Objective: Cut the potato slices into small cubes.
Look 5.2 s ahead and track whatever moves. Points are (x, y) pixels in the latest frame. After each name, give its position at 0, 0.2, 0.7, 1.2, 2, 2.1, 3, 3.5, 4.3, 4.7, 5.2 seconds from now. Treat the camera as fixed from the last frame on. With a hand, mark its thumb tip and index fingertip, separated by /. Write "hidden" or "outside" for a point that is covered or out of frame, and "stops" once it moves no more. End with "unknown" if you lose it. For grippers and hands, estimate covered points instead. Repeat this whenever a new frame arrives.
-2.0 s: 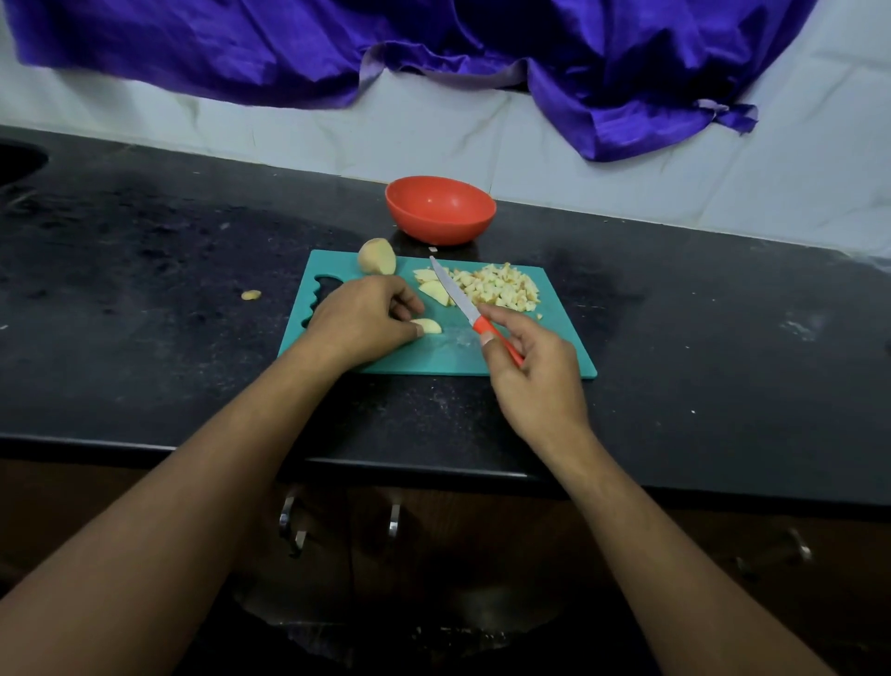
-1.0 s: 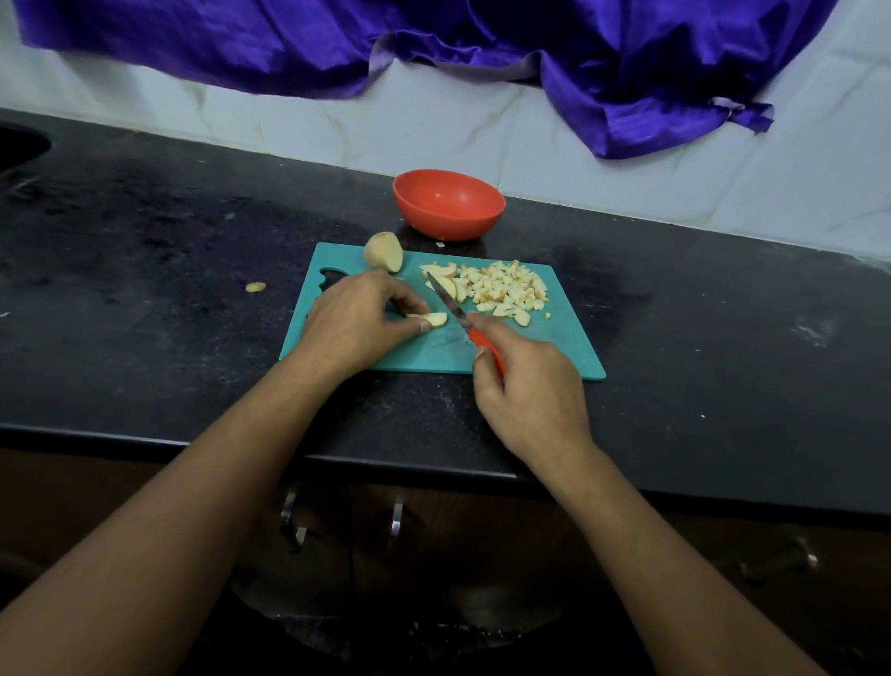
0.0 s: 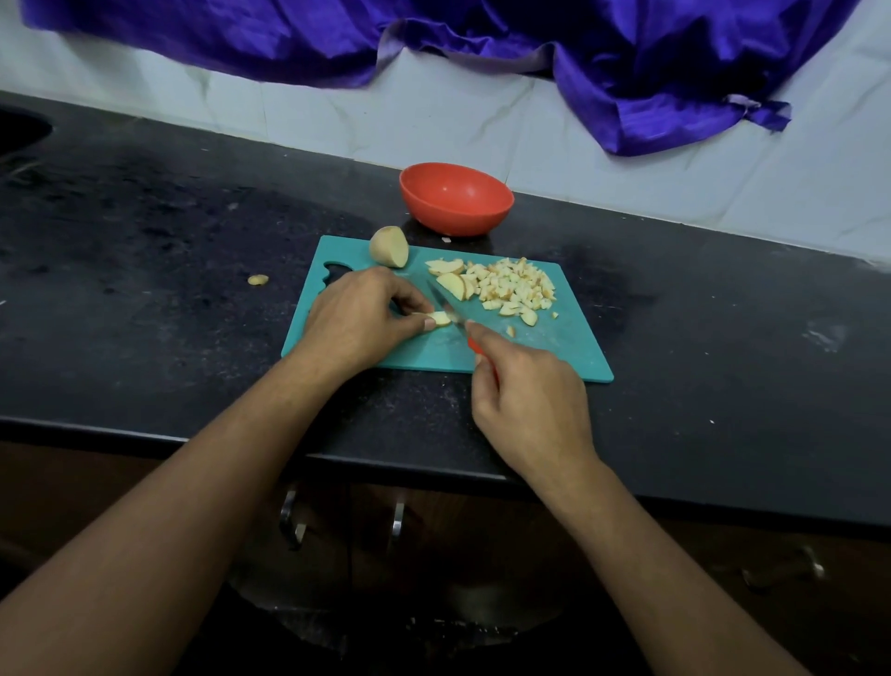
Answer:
knife with orange handle: (462, 326) (458, 325) (457, 329) (467, 328) (455, 330) (451, 334) (446, 336) (496, 314) (544, 309) (540, 314) (466, 313)
potato slice: (451, 286) (451, 286) (451, 286) (451, 286) (451, 286) (451, 286) (451, 286) (451, 286) (454, 284) (455, 284) (421, 302)
left hand: (437, 316)/(432, 306) (435, 316)/(433, 309) (434, 318)/(431, 308) (430, 322)/(428, 310) (421, 320)/(420, 314) (423, 320)/(420, 317) (420, 319)/(415, 318) (423, 318)/(421, 309) (471, 283)/(478, 270) (466, 291)/(464, 283) (417, 288)/(423, 273)
right hand: (478, 354)/(465, 314) (474, 358)/(462, 318) (471, 359)/(460, 316) (479, 356)/(469, 315) (469, 359)/(456, 317) (465, 361)/(452, 321) (463, 361)/(451, 323) (510, 335)/(506, 298) (558, 333)/(551, 297) (555, 335)/(545, 299) (482, 332)/(471, 292)

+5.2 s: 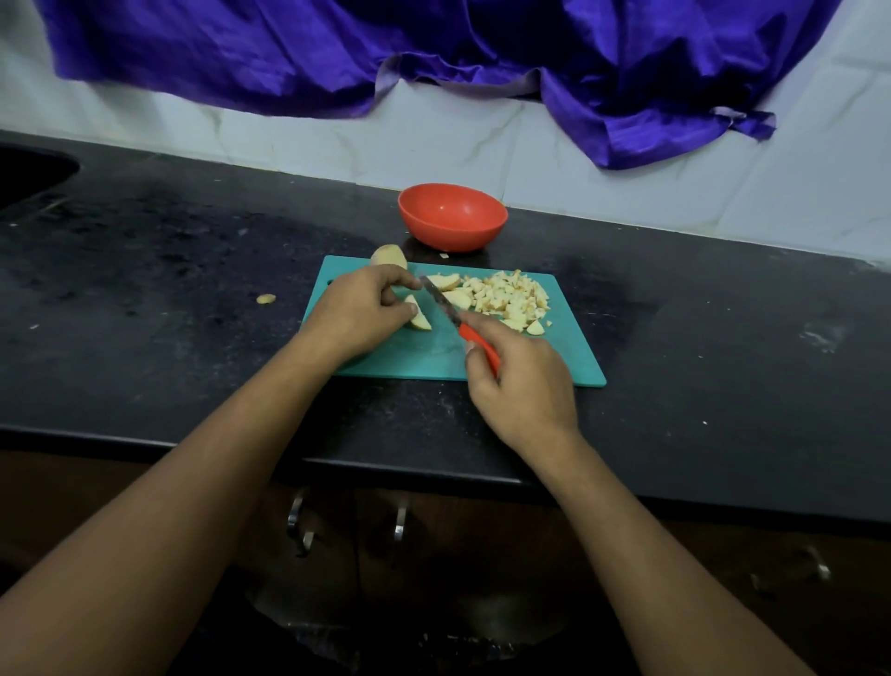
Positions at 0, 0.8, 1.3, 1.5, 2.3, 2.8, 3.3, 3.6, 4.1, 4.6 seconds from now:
knife with orange handle: (459, 323) (456, 334) (449, 334) (445, 334) (437, 339) (435, 336) (434, 336) (438, 335) (434, 340) (430, 338)
left hand: (414, 302)/(420, 288) (421, 329)/(410, 327) (416, 331)/(411, 326) (414, 331)/(412, 327) (415, 330)/(414, 325) (419, 328)/(419, 324) (412, 329)/(415, 323) (410, 329)/(403, 310) stops
right hand: (475, 341)/(464, 303) (470, 351)/(459, 316) (461, 355)/(449, 319) (459, 357)/(445, 322) (455, 364)/(440, 328) stops

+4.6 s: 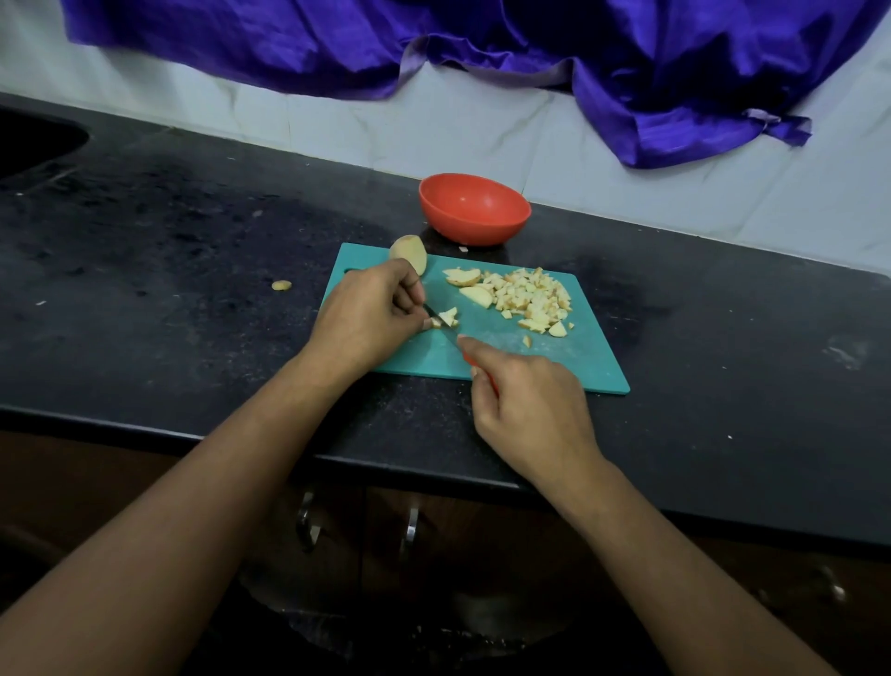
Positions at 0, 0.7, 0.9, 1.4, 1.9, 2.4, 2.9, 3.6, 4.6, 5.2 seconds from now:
knife with orange handle: (452, 336) (515, 317) (535, 312) (546, 311) (539, 312) (536, 313) (527, 316) (474, 330) (464, 331) (463, 330)
potato slice: (476, 295) (476, 295) (476, 295) (481, 294) (480, 296) (481, 303) (453, 327) (446, 325) stops
left hand: (429, 324)/(422, 305) (452, 322)/(445, 303) (483, 320)/(471, 314) (483, 301)/(488, 278) (488, 295)/(487, 281) (483, 308)/(484, 289) (447, 333)/(444, 323) stops
right hand: (474, 366)/(458, 329) (525, 337)/(519, 304) (543, 333)/(541, 299) (549, 330)/(552, 297) (545, 332)/(546, 299) (544, 331)/(544, 300) (536, 333)/(535, 300) (486, 353)/(476, 314) (480, 360)/(466, 323) (480, 359)/(467, 324)

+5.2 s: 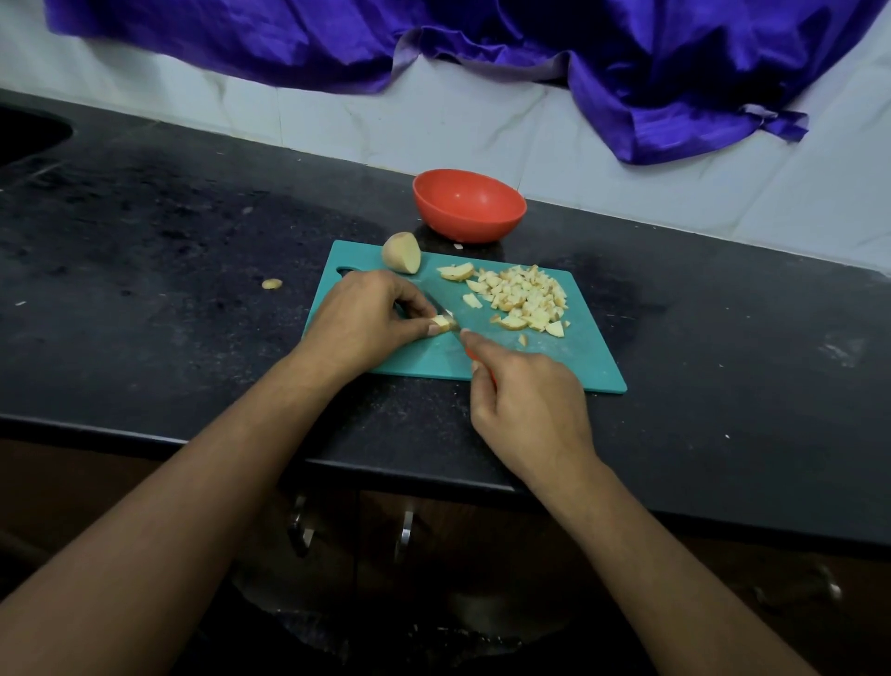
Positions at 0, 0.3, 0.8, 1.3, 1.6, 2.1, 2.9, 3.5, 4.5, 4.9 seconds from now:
knife with orange handle: (458, 329) (472, 325) (456, 328) (460, 328) (455, 331) (453, 330) (448, 332) (512, 316) (529, 313) (526, 315)
potato slice: (457, 273) (457, 273) (457, 273) (457, 273) (457, 273) (457, 273) (457, 273) (457, 273) (471, 268) (450, 303)
left hand: (443, 325)/(437, 317) (439, 326)/(438, 318) (438, 325)/(438, 318) (435, 324)/(430, 319) (434, 324)/(432, 315) (435, 324)/(429, 319) (429, 321)/(426, 321) (432, 322)/(426, 312) (464, 262)/(473, 248) (451, 290)/(463, 285)
right hand: (475, 359)/(462, 323) (484, 353)/(474, 313) (472, 361)/(459, 323) (473, 359)/(461, 318) (473, 361)/(460, 324) (470, 360)/(457, 321) (467, 363)/(453, 324) (521, 338)/(516, 303) (538, 333)/(537, 300) (535, 333)/(534, 301)

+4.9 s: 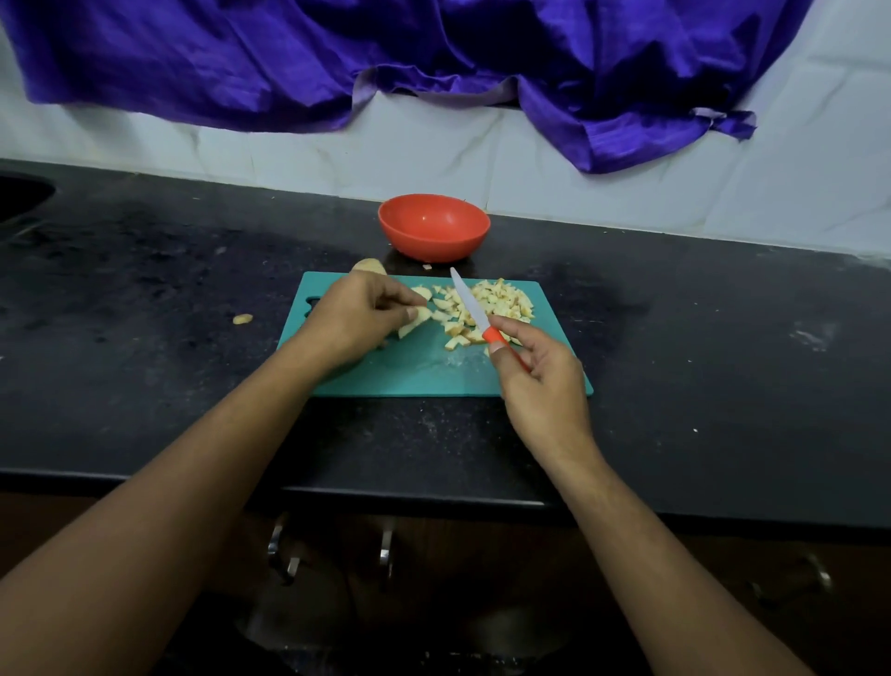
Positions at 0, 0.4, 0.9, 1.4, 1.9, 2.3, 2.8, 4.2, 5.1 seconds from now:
knife with orange handle: (487, 328) (481, 333) (478, 334) (431, 345) (433, 348) (415, 349) (414, 350) (410, 352) (407, 350)
potato slice: (414, 322) (402, 344) (403, 346) (400, 344) (399, 345) (399, 345) (398, 345) (391, 345) (387, 344)
left hand: (415, 310)/(426, 304) (410, 343)/(400, 330) (406, 345)/(399, 329) (407, 346)/(390, 347) (404, 346)/(393, 347) (399, 347)/(394, 344) (401, 346)/(391, 344) (395, 348)/(376, 334) (390, 347)/(376, 338)
right hand: (497, 344)/(494, 314) (489, 350)/(488, 316) (483, 352)/(480, 317) (441, 362)/(433, 324) (443, 367)/(434, 332) (434, 374)/(421, 338) (432, 374)/(419, 339) (427, 376)/(413, 341) (425, 377)/(410, 342)

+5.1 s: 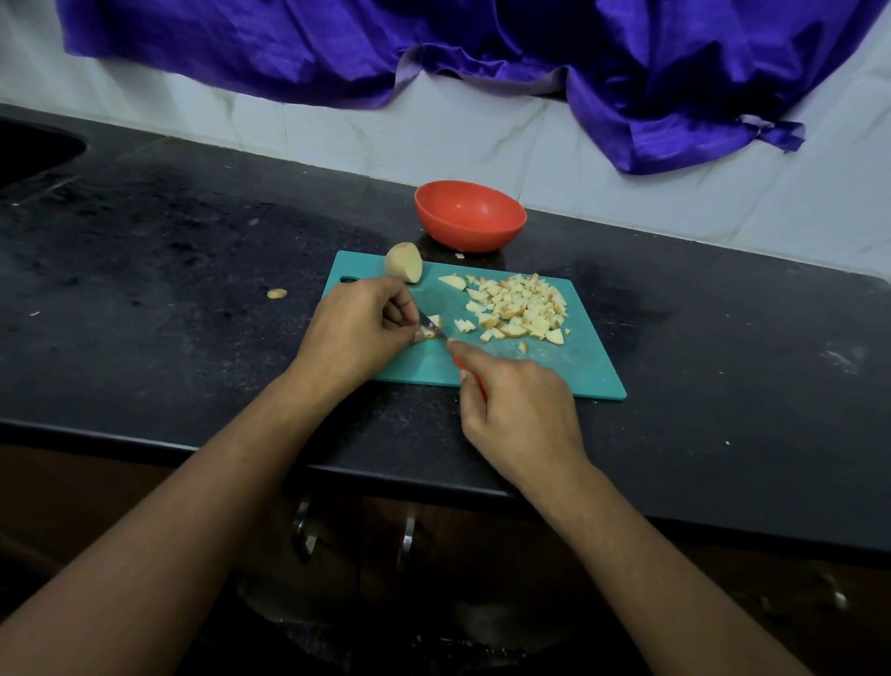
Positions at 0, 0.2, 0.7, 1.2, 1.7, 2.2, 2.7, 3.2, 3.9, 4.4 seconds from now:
knife with orange handle: (445, 339) (463, 340) (444, 344) (514, 321) (529, 319) (530, 319) (522, 322) (455, 328) (442, 329) (442, 327)
potato slice: (452, 282) (452, 282) (452, 282) (452, 282) (452, 282) (460, 284) (434, 320) (433, 319) (427, 318) (425, 321)
left hand: (425, 334)/(413, 325) (427, 336)/(410, 323) (419, 334)/(410, 323) (426, 328)/(425, 313) (455, 291)/(461, 277) (467, 288)/(467, 282) (434, 320)/(428, 310) (424, 316)/(423, 313) stops
right hand: (463, 368)/(448, 331) (477, 360)/(464, 325) (460, 370)/(444, 335) (522, 338)/(523, 305) (540, 335)/(534, 304) (541, 334)/(535, 302) (532, 338)/(528, 306) (463, 346)/(455, 304) (454, 357)/(443, 321) (455, 357)/(444, 318)

